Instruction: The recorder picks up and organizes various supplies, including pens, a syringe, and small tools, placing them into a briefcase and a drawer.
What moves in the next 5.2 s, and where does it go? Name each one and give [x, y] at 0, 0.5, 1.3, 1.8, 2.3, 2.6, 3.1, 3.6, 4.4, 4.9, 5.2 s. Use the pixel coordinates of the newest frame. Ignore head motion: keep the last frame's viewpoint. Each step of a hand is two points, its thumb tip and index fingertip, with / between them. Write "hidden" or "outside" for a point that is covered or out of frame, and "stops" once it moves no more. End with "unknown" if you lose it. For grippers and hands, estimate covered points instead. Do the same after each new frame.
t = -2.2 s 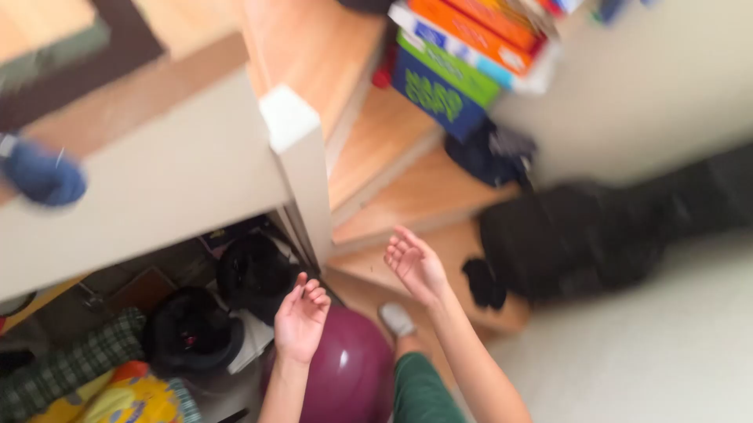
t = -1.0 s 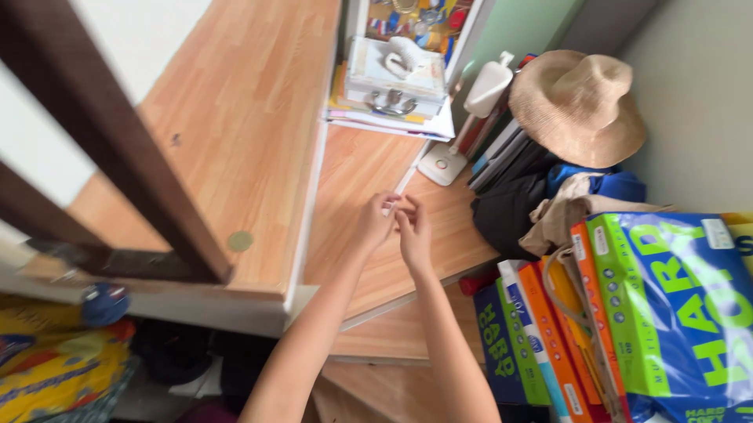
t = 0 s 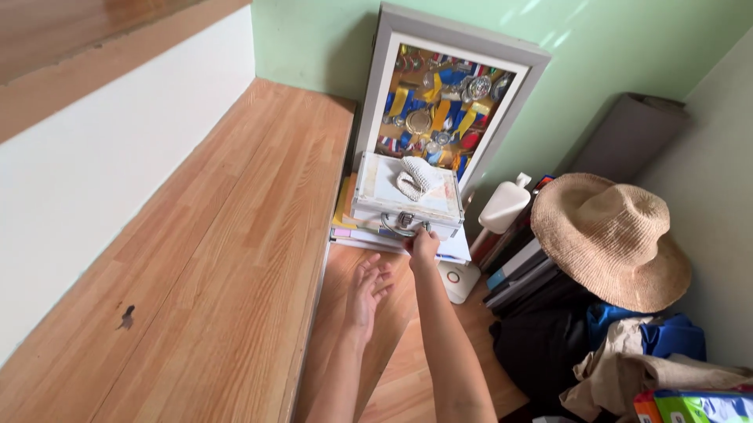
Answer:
silver metal briefcase: [407, 197] [394, 257] [391, 258] [389, 252] [390, 249] [388, 250] [390, 251] [392, 251] [390, 252] [430, 268] [521, 413]
white knitted cloth: [415, 177] [415, 177] [411, 187] [393, 189] stops
left hand: [377, 270]/[380, 256] [375, 278]/[373, 278] [370, 281]/[362, 282] [385, 289]/[364, 281] [381, 278]/[359, 285] [379, 278]/[364, 281] [381, 281]/[379, 286] [389, 294]/[358, 282] [380, 299]/[364, 295] [390, 292]/[384, 291] [455, 388]/[453, 387]
right hand: [420, 225]/[422, 231] [417, 306]/[417, 297] [410, 212]/[412, 176] [404, 306]/[390, 266] [397, 310]/[395, 286] [394, 309]/[391, 287] [398, 306]/[389, 290] [406, 292]/[406, 263] [415, 225]/[414, 196] [471, 266]/[467, 257] [572, 396]/[561, 384]

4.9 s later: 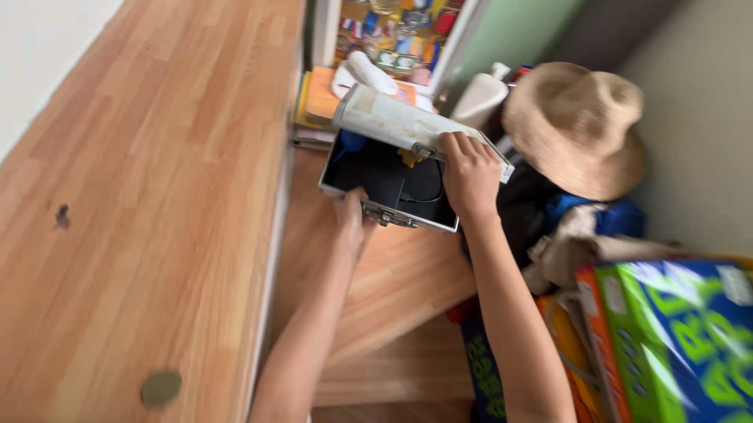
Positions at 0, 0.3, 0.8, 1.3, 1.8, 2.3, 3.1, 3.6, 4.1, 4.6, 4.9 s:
silver metal briefcase: [406, 159] [487, 266] outside outside outside [92, 408] outside outside outside outside outside
left hand: [365, 192]/[359, 192] [430, 274]/[428, 273] outside outside outside outside outside outside outside outside outside
right hand: [449, 153]/[445, 143] [540, 266]/[531, 257] outside outside outside outside/[35, 415] outside outside outside outside outside

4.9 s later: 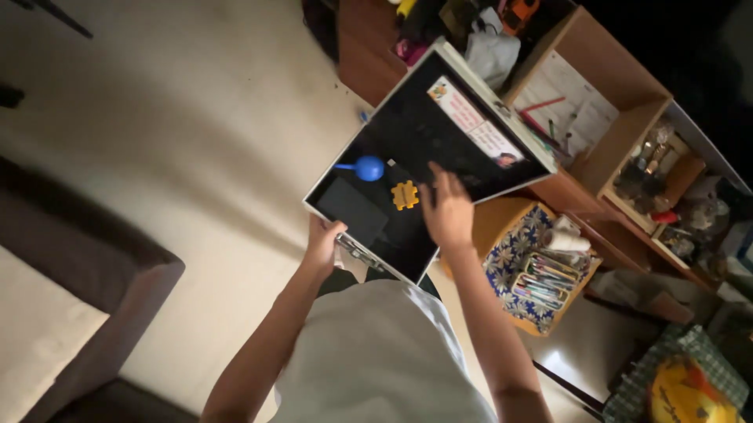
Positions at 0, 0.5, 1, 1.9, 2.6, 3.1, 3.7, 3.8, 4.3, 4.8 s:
silver metal briefcase: [414, 165] [438, 107] [450, 86] [273, 90] outside outside outside [65, 169] [295, 165] [364, 112]
blue bulb syringe: [368, 168] [368, 168] [368, 168] [368, 168] outside outside outside outside [251, 160] [473, 145]
yellow puzzle-shaped piece: [405, 195] [408, 133] [410, 116] [249, 132] outside outside outside outside [253, 202] [458, 178]
black external drive with cable: [354, 209] [354, 209] [354, 209] [230, 155] outside outside outside outside [226, 201] [421, 167]
left hand: [344, 224]/[333, 202] [363, 178]/[350, 159] [377, 160]/[364, 142] [222, 203]/[201, 183] outside outside outside outside [196, 221]/[193, 184] [282, 147]/[278, 132]
right hand: [423, 186]/[434, 161] [404, 147]/[412, 101] [406, 132]/[406, 88] [229, 158]/[233, 135] outside outside outside outside [211, 204]/[242, 143] [431, 164]/[477, 123]

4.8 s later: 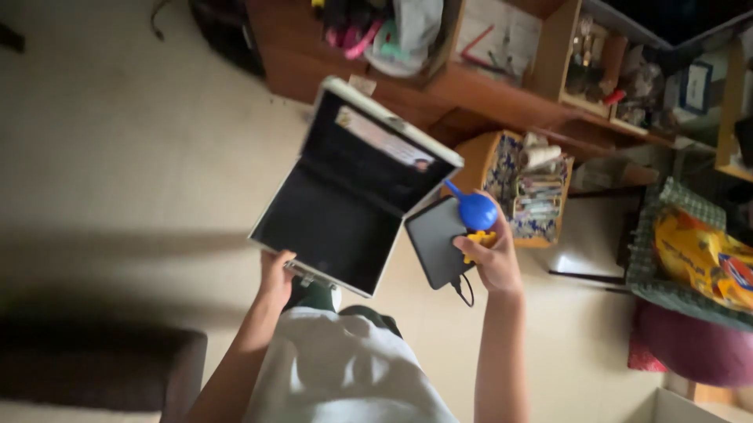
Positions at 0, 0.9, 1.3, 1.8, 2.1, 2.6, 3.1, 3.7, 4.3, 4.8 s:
silver metal briefcase: [349, 188] [394, 45] [509, 68] [556, 92] [541, 72] [532, 44] [510, 59] [519, 61] [559, 80] [382, 71]
blue bulb syringe: [475, 210] [511, 174] [553, 240] [562, 225] [555, 203] [535, 180] [529, 181] [545, 162] stops
yellow puzzle-shaped piece: [478, 244] [501, 192] [537, 251] [547, 227] [535, 203] [523, 177] [539, 163] [566, 143] hidden hidden
black external drive with cable: [440, 241] [479, 179] [525, 232] [542, 212] [536, 188] [521, 165] [512, 163] [561, 121] hidden hidden
left hand: [296, 251]/[283, 237] [323, 86]/[310, 74] [437, 92]/[433, 72] [500, 123]/[486, 109] [493, 110]/[481, 104] [515, 96]/[507, 78] [497, 102]/[485, 101] [501, 92]/[488, 88] [502, 132]/[483, 116] [374, 164]/[351, 158]
right hand: [454, 244]/[473, 194] [491, 180]/[509, 174] [534, 233]/[548, 239] [551, 215]/[559, 222] [546, 192]/[556, 204] [529, 169]/[535, 182] [521, 177]/[531, 187] [557, 150]/[569, 146] [597, 141]/[589, 133] [521, 69]/[517, 70]

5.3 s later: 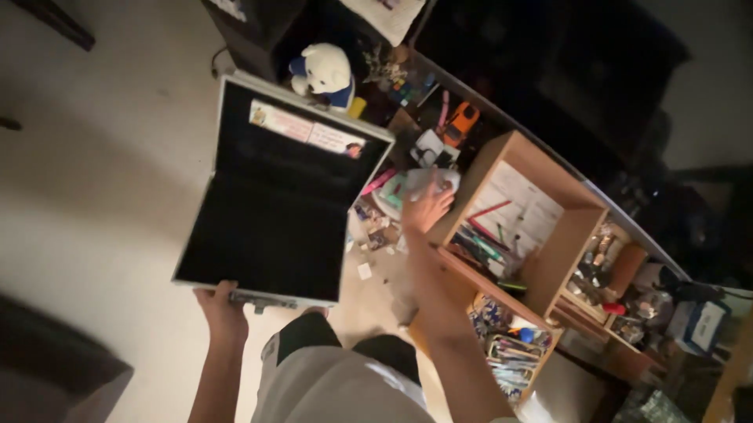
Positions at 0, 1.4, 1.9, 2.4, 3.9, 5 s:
silver metal briefcase: [280, 194] [88, 152] [100, 115] [129, 112] [239, 235] [240, 268]
gray cleaning rag: [426, 186] outside outside outside hidden hidden
left hand: [234, 284]/[209, 269] [67, 245]/[32, 242] [50, 194]/[23, 186] [76, 182]/[56, 179] [181, 288]/[131, 235] [155, 300]/[94, 262]
right hand: [406, 187]/[437, 165] outside outside outside [210, 250]/[198, 233] [213, 262]/[225, 235]

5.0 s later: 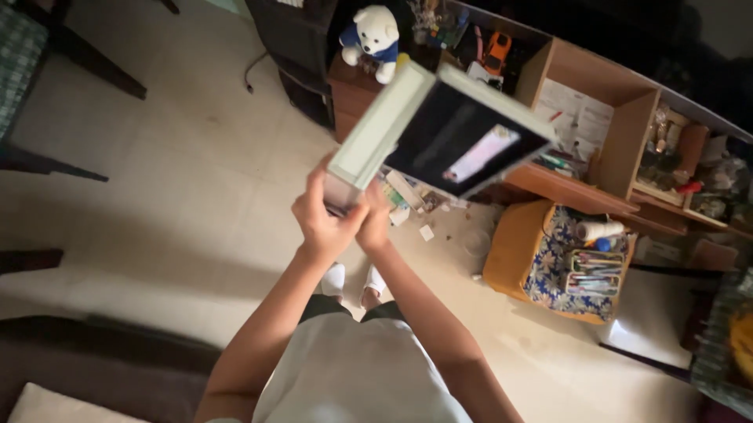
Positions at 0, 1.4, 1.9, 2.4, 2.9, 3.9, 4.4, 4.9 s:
silver metal briefcase: [429, 135] [405, 143] [408, 124] [382, 146] [411, 142] [388, 141] [391, 130] [393, 131]
gray cleaning rag: hidden [370, 174] [385, 169] [425, 129] [422, 119] [404, 206] [406, 209] [430, 186]
left hand: [362, 187]/[331, 151] [348, 195]/[315, 170] [353, 189]/[319, 161] [335, 177]/[303, 153] [364, 207]/[336, 167] [342, 193]/[311, 162] [338, 204]/[303, 175] [339, 206]/[300, 180]
right hand: [354, 192]/[355, 171] [377, 208]/[362, 182] [404, 201]/[393, 171] [434, 173]/[433, 135] [401, 140]/[416, 117] [405, 214]/[397, 204] [403, 221]/[399, 214] [428, 197]/[431, 180]

